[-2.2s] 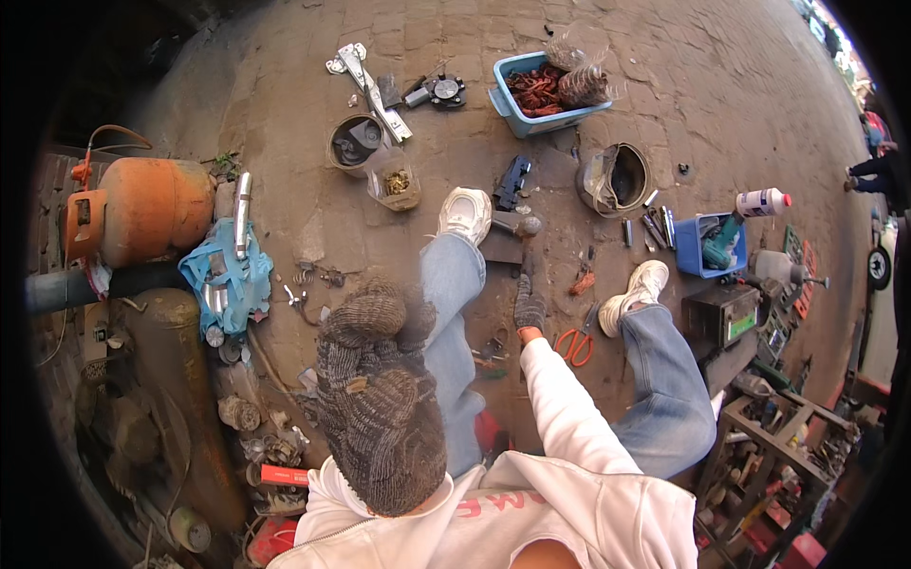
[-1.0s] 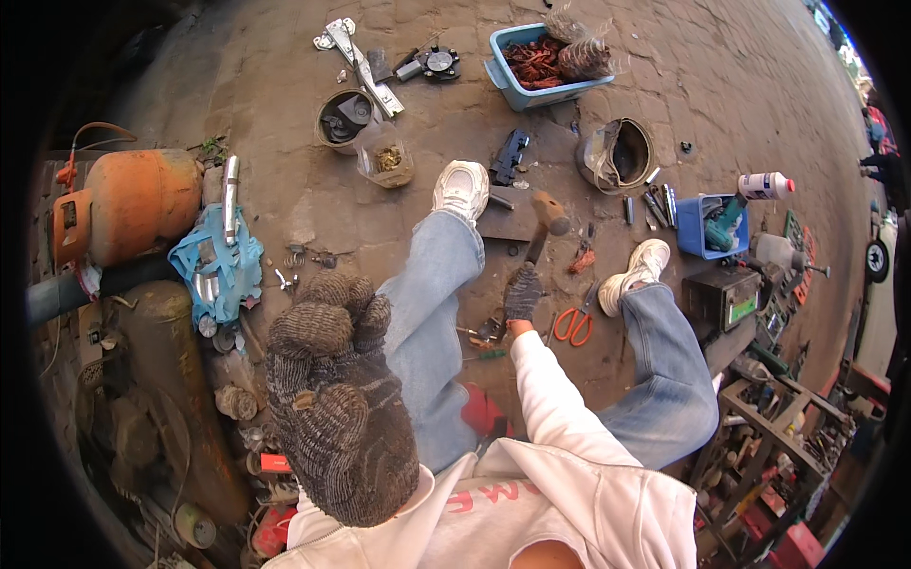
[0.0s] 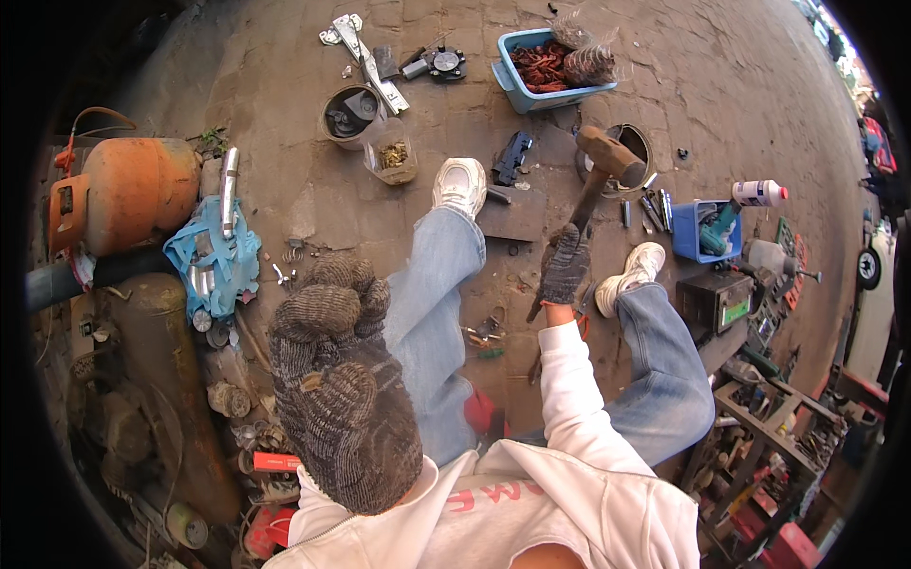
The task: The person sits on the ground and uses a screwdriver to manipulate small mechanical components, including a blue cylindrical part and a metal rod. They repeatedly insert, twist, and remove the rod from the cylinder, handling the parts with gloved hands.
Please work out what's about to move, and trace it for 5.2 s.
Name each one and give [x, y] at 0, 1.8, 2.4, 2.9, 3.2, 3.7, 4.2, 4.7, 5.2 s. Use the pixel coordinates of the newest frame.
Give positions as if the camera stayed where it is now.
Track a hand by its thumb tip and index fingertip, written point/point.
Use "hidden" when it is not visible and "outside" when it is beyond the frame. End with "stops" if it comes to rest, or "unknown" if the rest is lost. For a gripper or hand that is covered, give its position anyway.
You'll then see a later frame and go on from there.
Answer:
wooden-handled hammer: [587, 206] [518, 268] [526, 305] stops
dark cylindrical coil part with blue tip: [498, 195] [498, 195] [494, 200] [497, 172] [542, 198] [598, 286] [593, 286] [600, 291] [599, 294]
left hand: [364, 296]/[358, 279] [436, 313]/[424, 251] [479, 195]/[483, 182] [485, 174]/[486, 165] [531, 209]/[533, 212] [549, 297]/[555, 284] [557, 301]/[572, 272] [564, 311]/[577, 281] [568, 306]/[585, 280]
right hand: [568, 232]/[553, 238] [503, 300]/[505, 308] [519, 319]/[523, 323] [491, 208]/[490, 208] [563, 199]/[562, 194] [629, 289]/[610, 274] [701, 298]/[689, 274] [652, 334]/[660, 279] [643, 317]/[641, 287]

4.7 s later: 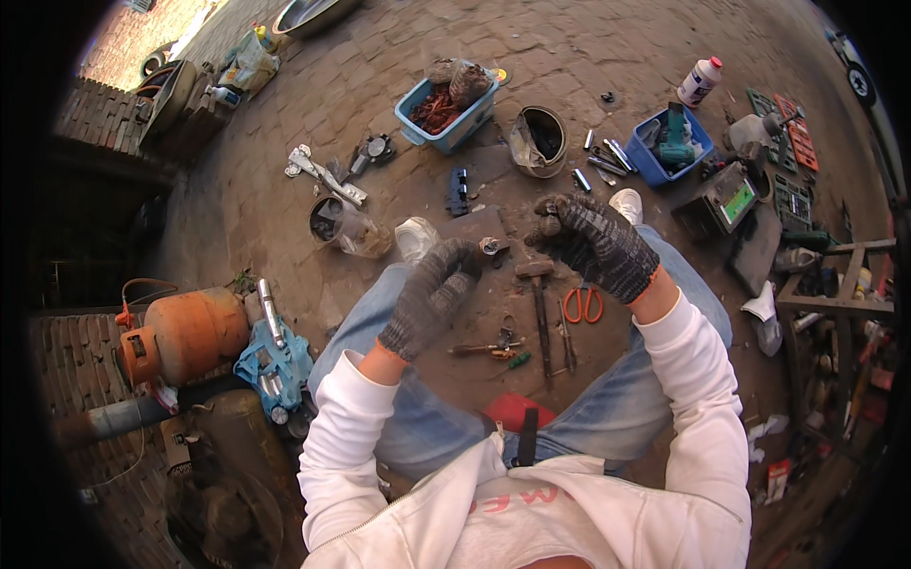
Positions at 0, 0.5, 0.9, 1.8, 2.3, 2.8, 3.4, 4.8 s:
dark cylindrical coil part with blue tip: [485, 250] [482, 253] [493, 265] [493, 269] [512, 276] [516, 271] [524, 279] [532, 289]
left hand: [467, 281]/[473, 254] [470, 275]/[471, 250] [470, 271]/[475, 244] [479, 294]/[499, 274] [513, 302]/[512, 276] [517, 292]/[512, 267] [510, 285]/[503, 256] [526, 341]/[541, 310]
right hand: [559, 262]/[541, 211] [535, 251]/[524, 228] [524, 273]/[515, 253] [525, 280]/[520, 244] [530, 263]/[521, 251] [525, 278]/[527, 255] [528, 304]/[528, 259] [521, 309]/[507, 284]

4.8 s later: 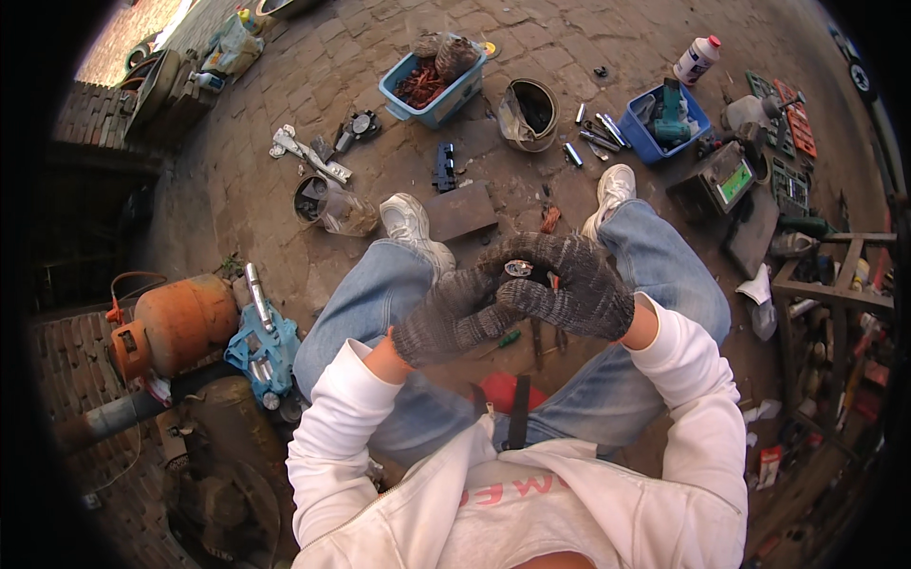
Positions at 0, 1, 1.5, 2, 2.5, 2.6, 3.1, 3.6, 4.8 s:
dark cylindrical coil part with blue tip: [517, 269] [519, 261] [509, 265] [512, 261] [484, 247] [485, 243] [494, 248] [466, 244] [521, 247]
thin copper wire strand: hidden hidden hidden [532, 243] [539, 223] [531, 217] [531, 228] [531, 218] [528, 240]
left hand: [512, 323]/[528, 291] [503, 294]/[521, 295] [500, 313]/[521, 289] [514, 304]/[527, 282] [480, 277]/[474, 257] [479, 271]/[471, 252] [483, 275]/[474, 259] [459, 271]/[452, 250] [501, 273]/[517, 250]
right hand: [505, 290]/[490, 263] [534, 254]/[510, 237] [519, 275]/[504, 226] [531, 270]/[526, 236] [606, 210]/[599, 180] [591, 213]/[583, 173] [564, 225]/[561, 210] [612, 180]/[595, 183] [550, 245]/[547, 216]

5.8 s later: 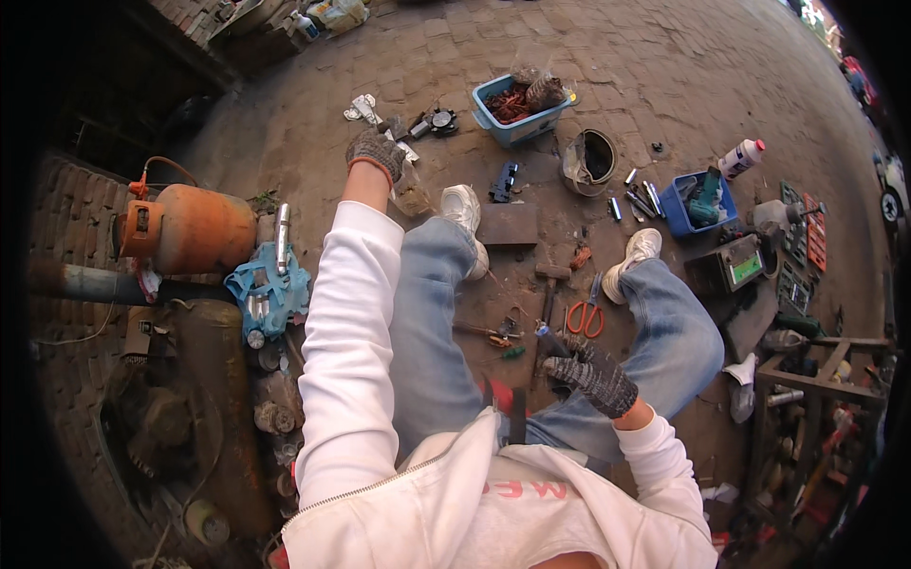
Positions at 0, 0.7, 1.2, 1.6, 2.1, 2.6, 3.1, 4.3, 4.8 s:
dark cylindrical coil part with blue tip: [551, 341] [626, 382] [608, 263] [590, 228] [557, 287] [548, 287] [559, 262] [533, 273] [503, 228]
thin copper wire strand: [477, 260] [502, 262] [557, 191] [549, 171] hidden hidden hidden hidden [570, 221]
left hand: [393, 158]/[393, 149] [320, 130]/[345, 114] [514, 140]/[511, 122] [535, 135]/[506, 94] [559, 301]/[545, 277] [553, 308]/[540, 292] [559, 292]/[548, 267] [543, 286]/[523, 291] [492, 247]/[489, 225]
right hand: [547, 361]/[548, 358] [616, 400]/[620, 386] [591, 278]/[591, 271] [577, 238]/[567, 236] [585, 260]/[565, 264] [588, 217]/[588, 228] [713, 143]/[699, 144] [597, 206]/[590, 208] [614, 191]/[600, 210]

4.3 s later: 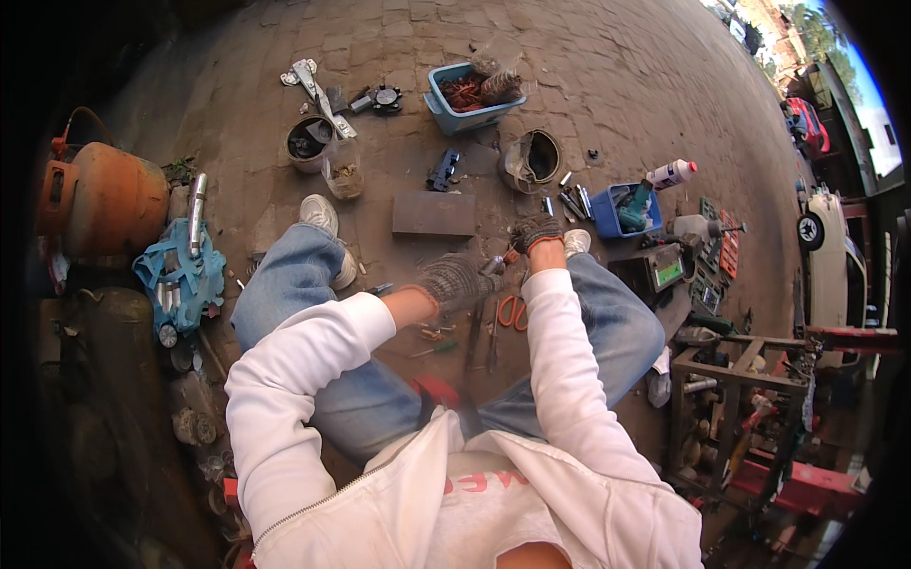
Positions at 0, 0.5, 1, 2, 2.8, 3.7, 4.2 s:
dark cylindrical coil part with blue tip: [491, 269] [465, 221] [448, 215] [360, 155] [355, 129] [380, 138] [381, 131]
thin copper wire strand: hidden [516, 218] [459, 226] [389, 221] [382, 179] [379, 156] [378, 155]
left hand: [504, 283]/[476, 286] [452, 240]/[449, 216] [429, 210]/[438, 196] [346, 132]/[342, 131] [363, 81]/[356, 60] [397, 86]/[390, 59] [386, 92]/[385, 73]
right hand: [541, 205]/[534, 207] [566, 194]/[548, 211] [468, 228]/[467, 219] [439, 281]/[433, 276] [450, 219]/[435, 202] [389, 166]/[370, 166] [386, 178]/[377, 175]

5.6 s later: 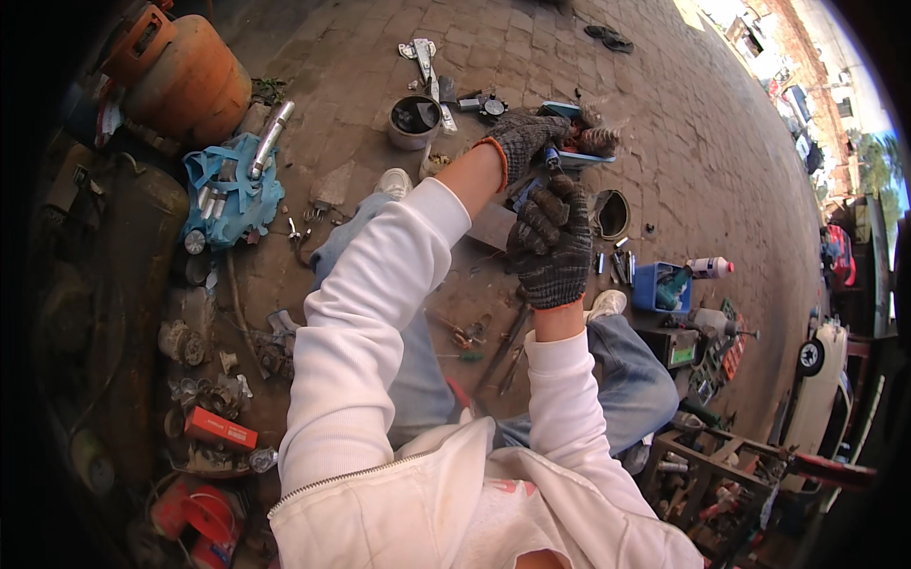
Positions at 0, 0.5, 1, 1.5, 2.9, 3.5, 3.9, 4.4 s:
dark cylindrical coil part with blue tip: [551, 156] [427, 111] [419, 120] [430, 97] [551, 183] [561, 185] [505, 132] hidden
thin copper wire strand: [555, 172] [491, 229] [492, 249] [496, 228] [559, 200] [570, 201] [527, 177] [509, 255]
left hand: [564, 125]/[567, 122] [432, 82]/[427, 83] [424, 93]/[416, 90] [442, 54]/[437, 48] [576, 147]/[558, 141] [579, 150]/[556, 144] [508, 100]/[490, 102] [396, 83]/[392, 90]
right hand: [573, 186]/[565, 198] [525, 280]/[514, 295] [548, 385]/[552, 378] [580, 344]/[575, 341] [558, 205]/[554, 204] [553, 211]/[552, 207] [547, 224]/[541, 225] [595, 398]/[603, 392]

